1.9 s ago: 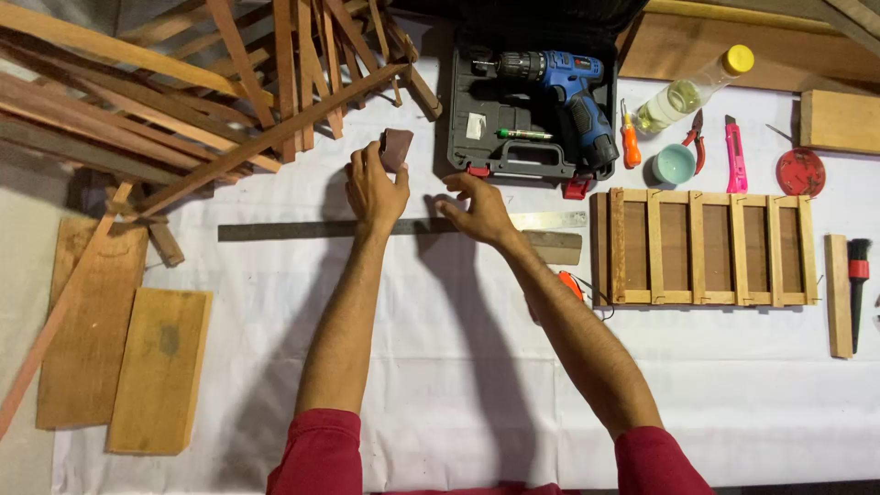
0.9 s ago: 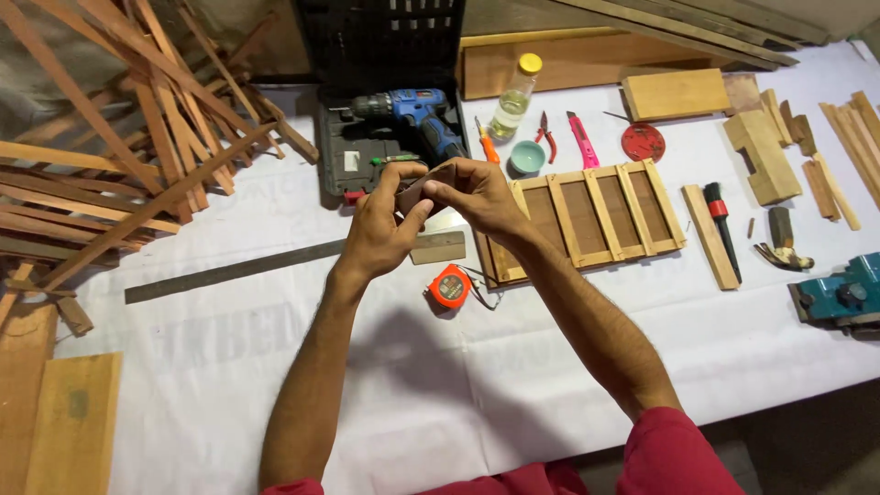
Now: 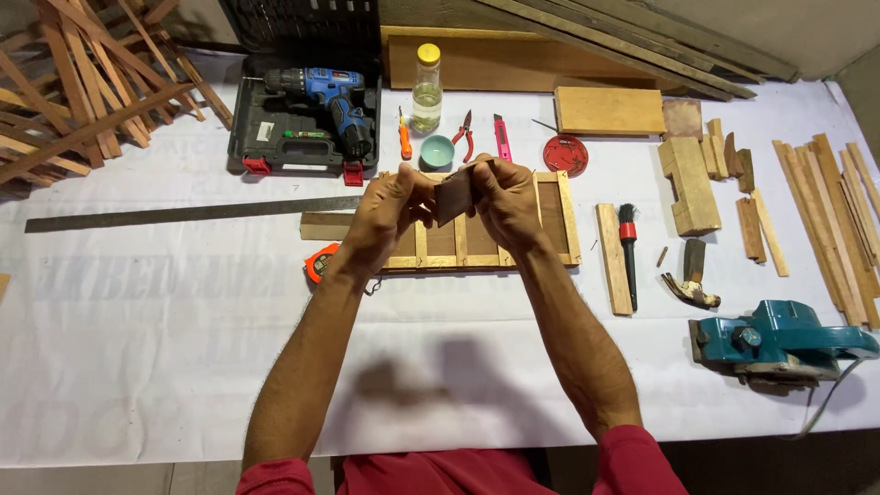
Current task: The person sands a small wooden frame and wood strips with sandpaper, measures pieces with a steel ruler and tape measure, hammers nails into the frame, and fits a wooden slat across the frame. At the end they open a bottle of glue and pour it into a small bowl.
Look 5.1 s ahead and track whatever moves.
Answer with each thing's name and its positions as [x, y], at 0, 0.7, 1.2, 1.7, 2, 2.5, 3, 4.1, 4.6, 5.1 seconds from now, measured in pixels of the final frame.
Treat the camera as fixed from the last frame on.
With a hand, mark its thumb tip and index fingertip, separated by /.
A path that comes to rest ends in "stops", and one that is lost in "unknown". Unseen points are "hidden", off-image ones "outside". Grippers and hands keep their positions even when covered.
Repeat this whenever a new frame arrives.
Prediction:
small reddish-brown sandpaper: [455, 195] [451, 239] [411, 260] [421, 219] [469, 236] [529, 211] [601, 132] [621, 134] [614, 138] [614, 138]
left hand: [409, 171]/[438, 200] [429, 230]/[439, 230] [384, 237]/[391, 238] [388, 176]/[399, 212] [451, 174]/[447, 216] [510, 149]/[514, 188] [604, 129]/[583, 118] [615, 154]/[614, 134] [610, 164]/[610, 135] [520, 181]/[509, 164]
right hand: [484, 167]/[464, 174] [466, 205]/[452, 210] [421, 223]/[410, 230] [427, 201]/[437, 220] [490, 206]/[472, 237] [549, 190]/[529, 213] [618, 127]/[609, 141] [629, 140]/[637, 129] [646, 137]/[656, 113] [552, 156]/[560, 125]

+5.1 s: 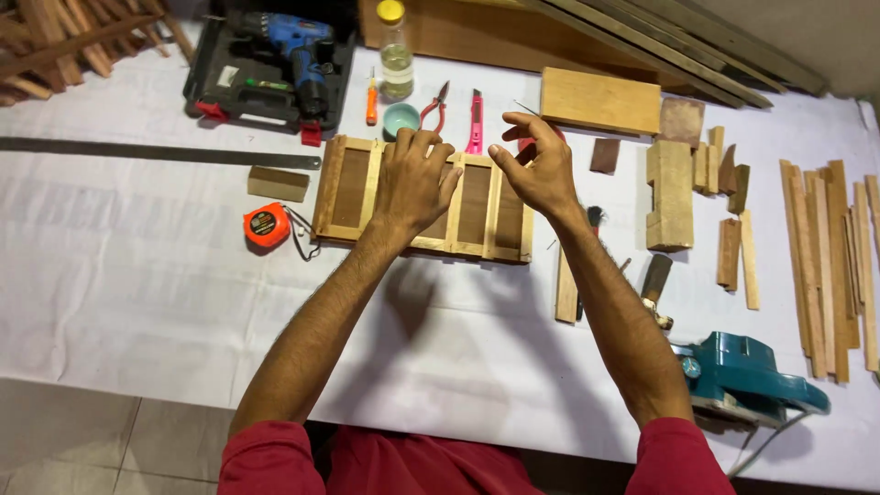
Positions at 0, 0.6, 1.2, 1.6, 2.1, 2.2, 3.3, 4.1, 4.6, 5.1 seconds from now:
long steel ruler: [137, 151] [137, 151] [137, 151] [168, 151] [191, 169] [218, 193] [340, 298] stops
left hand: [458, 173]/[448, 154] [271, 176]/[259, 167] [233, 161]/[220, 130] [206, 149]/[202, 144] [281, 212]/[269, 194] [309, 240]/[293, 216] [459, 274]/[457, 244] [476, 255]/[474, 241] [475, 260]/[472, 245] [529, 280]/[529, 266]
right hand: [493, 150]/[507, 118] [305, 168]/[312, 154] [310, 155]/[302, 137] [290, 150]/[286, 139] [311, 219]/[342, 210] [338, 243]/[368, 233] [489, 274]/[502, 258] [476, 259]/[485, 247] [474, 262]/[484, 248] [555, 285]/[568, 276]

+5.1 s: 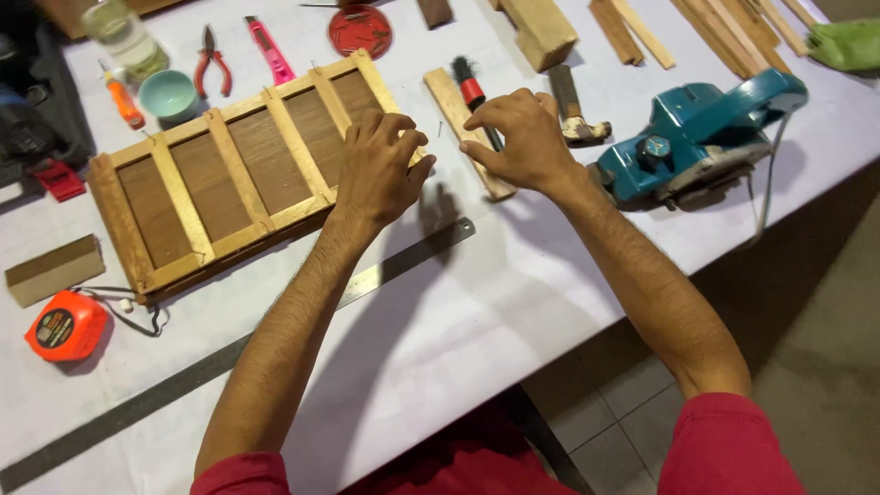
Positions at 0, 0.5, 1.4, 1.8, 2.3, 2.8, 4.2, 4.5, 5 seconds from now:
claw hammer: [571, 110] [582, 111] [527, 130] [402, 55] [316, 21] [304, 60] [419, 59] [504, 84] [559, 108]
left hand: [432, 162]/[421, 145] [565, 140]/[566, 116] [500, 74]/[526, 53] [320, 125]/[308, 92] [323, 151]/[296, 107] [320, 155]/[292, 108] [350, 135]/[328, 109] [474, 87]/[462, 60] [538, 123]/[528, 100]
right hand: [463, 149]/[470, 131] [614, 130]/[587, 101] [553, 113]/[554, 92] [378, 52]/[397, 56] [292, 8]/outside [291, 55]/[298, 39] [411, 61]/[423, 42] [508, 94]/[520, 68] [566, 127]/[573, 105]

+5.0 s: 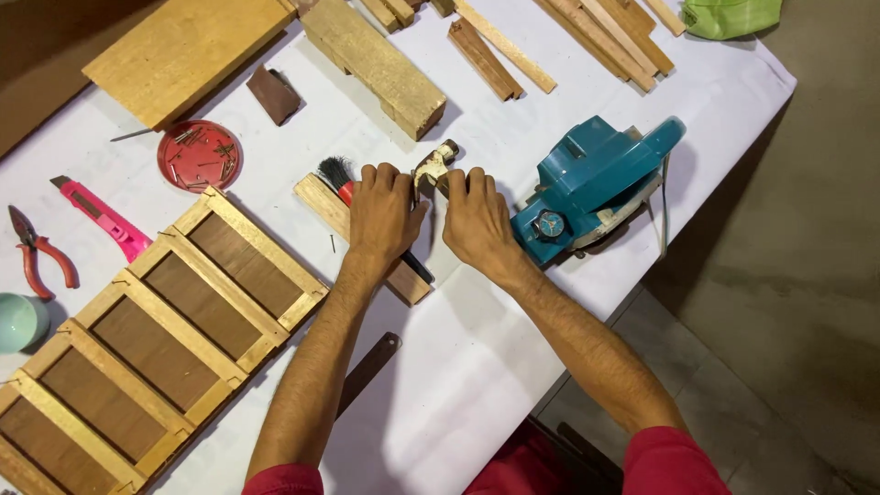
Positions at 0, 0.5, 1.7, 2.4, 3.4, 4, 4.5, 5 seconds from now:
long steel ruler: [357, 377] [357, 377] outside outside outside outside outside outside
claw hammer: [443, 179] [426, 218] stops
left hand: [425, 207]/[407, 185] [362, 310]/[335, 293] outside outside outside outside outside outside
right hand: [455, 205]/[455, 184] [406, 281]/[403, 258] [287, 461]/[273, 448] outside outside outside outside outside

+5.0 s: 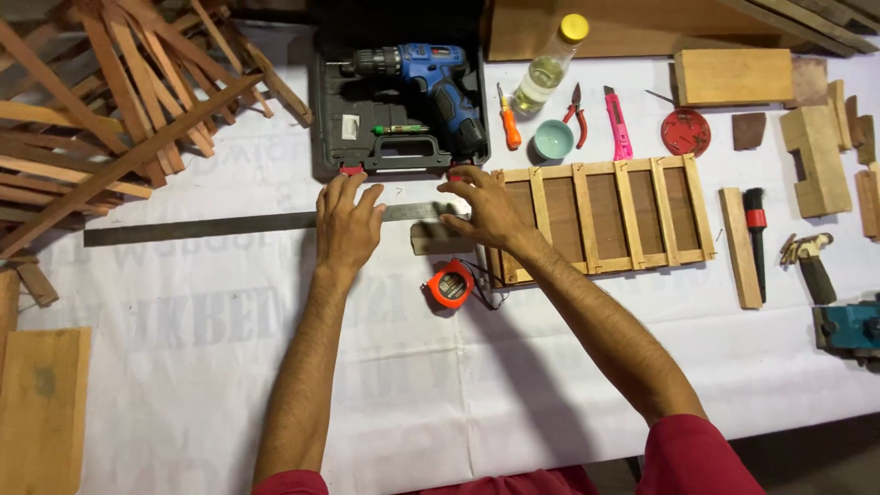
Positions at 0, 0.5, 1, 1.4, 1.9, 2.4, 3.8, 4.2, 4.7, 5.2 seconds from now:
folded grey-tan sandpaper: [440, 238] [440, 238] [440, 238] [440, 238] [440, 238] [440, 239] [503, 223] [599, 234] [665, 250] [655, 245]
left hand: [383, 208]/[379, 188] [536, 209]/[535, 193] [645, 223]/[645, 209] [639, 241]/[635, 227] [531, 254]/[530, 234] [423, 253]/[417, 233] [484, 244]/[485, 242] [577, 251]/[578, 249] [668, 268]/[651, 255] [661, 259]/[657, 246]
right hand: [446, 219]/[443, 191] [564, 218]/[573, 181] [676, 243]/[688, 209] [686, 244]/[692, 214] [596, 288]/[594, 259] [472, 262]/[474, 245] [538, 247]/[531, 240] [659, 268]/[634, 251] [725, 269]/[711, 264] [685, 265]/[669, 254]

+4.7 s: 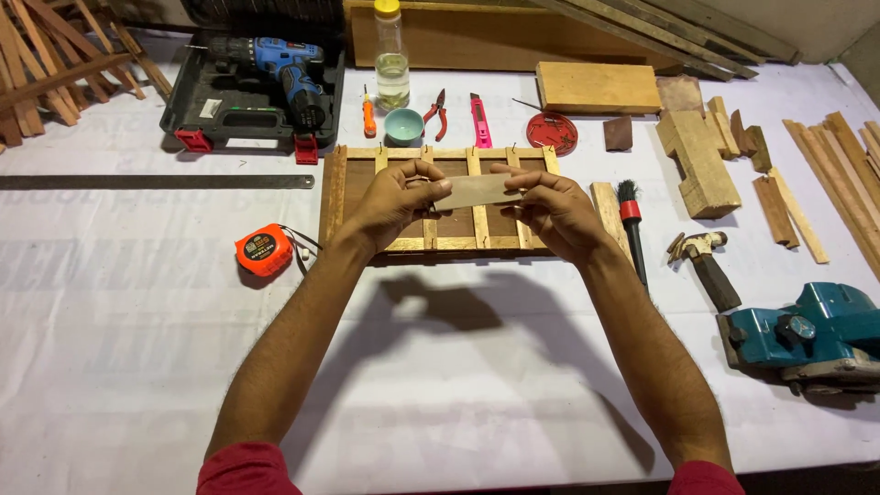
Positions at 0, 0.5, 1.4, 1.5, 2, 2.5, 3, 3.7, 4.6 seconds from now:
folded grey-tan sandpaper: [476, 191] [476, 194] [472, 252] [459, 221] [433, 214] [474, 209] [511, 202] [503, 205] [501, 204]
left hand: [447, 183]/[441, 181] [458, 190]/[452, 176] [447, 251]/[452, 242] [438, 208]/[442, 206] [390, 170]/[421, 192] [441, 189]/[451, 212] [498, 208]/[493, 202] [488, 216]/[488, 212] [493, 206]/[487, 199]
right hand: [517, 190]/[507, 190] [484, 196]/[474, 191] [503, 260]/[488, 255] [488, 239]/[479, 237] [445, 212]/[444, 225] [507, 194]/[490, 204] [539, 212]/[527, 204] [522, 230]/[513, 210] [531, 223]/[504, 206]

